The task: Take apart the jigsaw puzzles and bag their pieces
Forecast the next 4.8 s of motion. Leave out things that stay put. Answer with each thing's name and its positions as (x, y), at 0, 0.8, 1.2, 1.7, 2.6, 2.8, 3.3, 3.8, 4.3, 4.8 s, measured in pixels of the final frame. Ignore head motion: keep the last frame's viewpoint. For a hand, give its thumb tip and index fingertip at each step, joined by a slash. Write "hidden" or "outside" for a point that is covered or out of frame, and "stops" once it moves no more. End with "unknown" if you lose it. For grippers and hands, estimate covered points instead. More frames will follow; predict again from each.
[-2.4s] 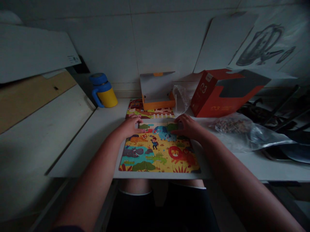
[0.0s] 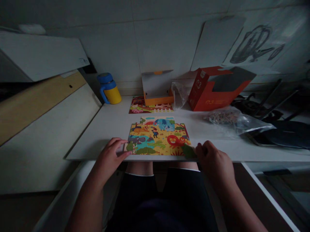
stack of puzzle pieces: (189, 151) (187, 149) (186, 149) (185, 147) (184, 143) (184, 142) (185, 142) (171, 139) (157, 139) (156, 145)
green corner puzzle piece: (130, 148) (132, 148) (132, 148) (133, 146) (136, 139) (146, 142) (149, 145) (158, 143) (150, 145) hidden
left hand: (130, 151)/(128, 143) (129, 154)/(134, 147) (127, 155)/(134, 148) (128, 151)/(134, 147) (132, 142)/(138, 138) (141, 147)/(149, 141) (144, 148)/(151, 143) (157, 148)/(163, 143) (149, 150)/(150, 139) (152, 151)/(157, 139)
right hand: (198, 146)/(202, 154) (191, 155)/(186, 152) (191, 155)/(186, 152) (191, 154)/(186, 151) (196, 152)/(181, 144) (194, 149)/(183, 142) (194, 148)/(187, 142) (180, 146)/(172, 135) (165, 144)/(158, 138) (162, 153)/(157, 143)

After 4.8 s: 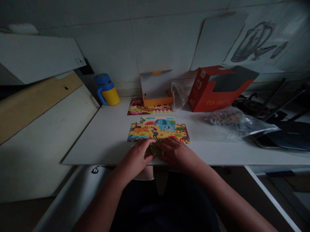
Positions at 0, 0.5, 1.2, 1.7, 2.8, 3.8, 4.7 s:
stack of puzzle pieces: (155, 149) (158, 149) (160, 141) (160, 141) (164, 137) stops
left hand: (151, 155)/(156, 143) (155, 155)/(155, 143) (156, 141)/(158, 135) (159, 145)/(158, 129) (158, 142)/(159, 139) (161, 146)/(162, 143) (145, 135)/(147, 131)
right hand: (162, 157)/(157, 146) (164, 157)/(162, 149) (167, 141)/(164, 132) (167, 142)/(161, 131) (171, 138)/(168, 134) (171, 137)/(165, 132) (170, 138)/(167, 136)

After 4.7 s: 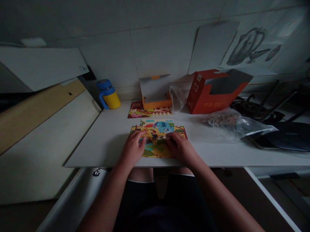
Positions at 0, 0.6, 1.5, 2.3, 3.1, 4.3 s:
stack of puzzle pieces: (164, 139) (163, 138) (162, 139) (161, 139) (162, 139) (167, 132)
orange edge puzzle pieces: (138, 131) (134, 130) (132, 131) (130, 136) (130, 135) (161, 130)
left hand: (145, 137)/(147, 133) (140, 133)/(135, 126) (137, 130)/(134, 127) (134, 136)/(132, 133) (134, 144)/(132, 135) (163, 130)/(163, 129)
right hand: (168, 140)/(166, 138) (168, 140)/(166, 138) (168, 140)/(166, 138) (168, 140)/(165, 138) (168, 141)/(166, 138) (172, 137)/(171, 134)

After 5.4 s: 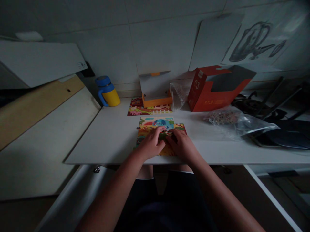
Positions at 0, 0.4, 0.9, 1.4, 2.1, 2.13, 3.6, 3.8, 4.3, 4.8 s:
stack of puzzle pieces: (165, 134) (166, 135) (165, 135) (164, 135) (165, 135) (165, 135) (159, 121) (160, 120) (155, 122) (155, 122)
left hand: (162, 141)/(166, 128) (159, 135)/(162, 123) (146, 129)/(144, 118) (147, 120)/(146, 116) (147, 113)/(145, 115) (146, 111)/(145, 114) (143, 121)/(142, 121) (142, 133)/(142, 125) (143, 132)/(142, 126) (148, 121)/(151, 113)
right hand: (168, 137)/(167, 133) (168, 138)/(166, 135) (168, 138)/(167, 136) (167, 138)/(167, 136) (167, 138)/(166, 136) (167, 138)/(167, 136) (162, 123)/(162, 122) (161, 122)/(162, 121) (156, 125)/(159, 124) (157, 127)/(156, 122)

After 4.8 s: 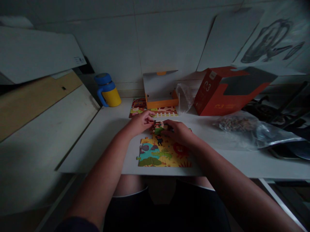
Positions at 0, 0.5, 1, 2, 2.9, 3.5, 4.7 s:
stack of puzzle pieces: (160, 126) (162, 126) (163, 125) (170, 117) (179, 112) (161, 129) (162, 121)
left hand: (153, 125)/(156, 117) (156, 124)/(160, 122) (147, 143)/(146, 132) (150, 158)/(151, 140) (157, 158)/(159, 134) (152, 151)/(150, 132) (158, 126)/(151, 123)
right hand: (163, 132)/(162, 126) (164, 130)/(163, 122) (164, 128)/(165, 125) (171, 121)/(173, 116) (179, 115)/(180, 112) (160, 132)/(162, 131) (164, 121)/(161, 122)

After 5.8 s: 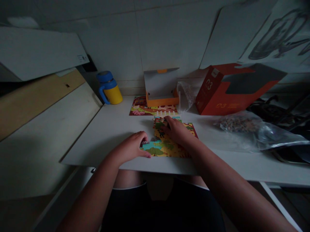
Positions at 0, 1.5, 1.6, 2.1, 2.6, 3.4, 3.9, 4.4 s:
stack of puzzle pieces: (160, 124) (164, 120) (166, 119) (167, 121) (166, 118) (167, 117) (166, 120) (170, 118)
left hand: (150, 157)/(146, 144) (154, 118)/(160, 113) (156, 120)/(158, 120) (160, 157)/(163, 146) (157, 142)/(163, 145) (156, 119)/(159, 119) (156, 120)/(164, 118) (170, 143)/(168, 134)
right hand: (163, 127)/(163, 122) (166, 124)/(166, 119) (167, 123)/(167, 119) (166, 123)/(168, 120) (166, 120)/(168, 117) (167, 123)/(168, 117) (165, 124)/(166, 117) (169, 121)/(171, 116)

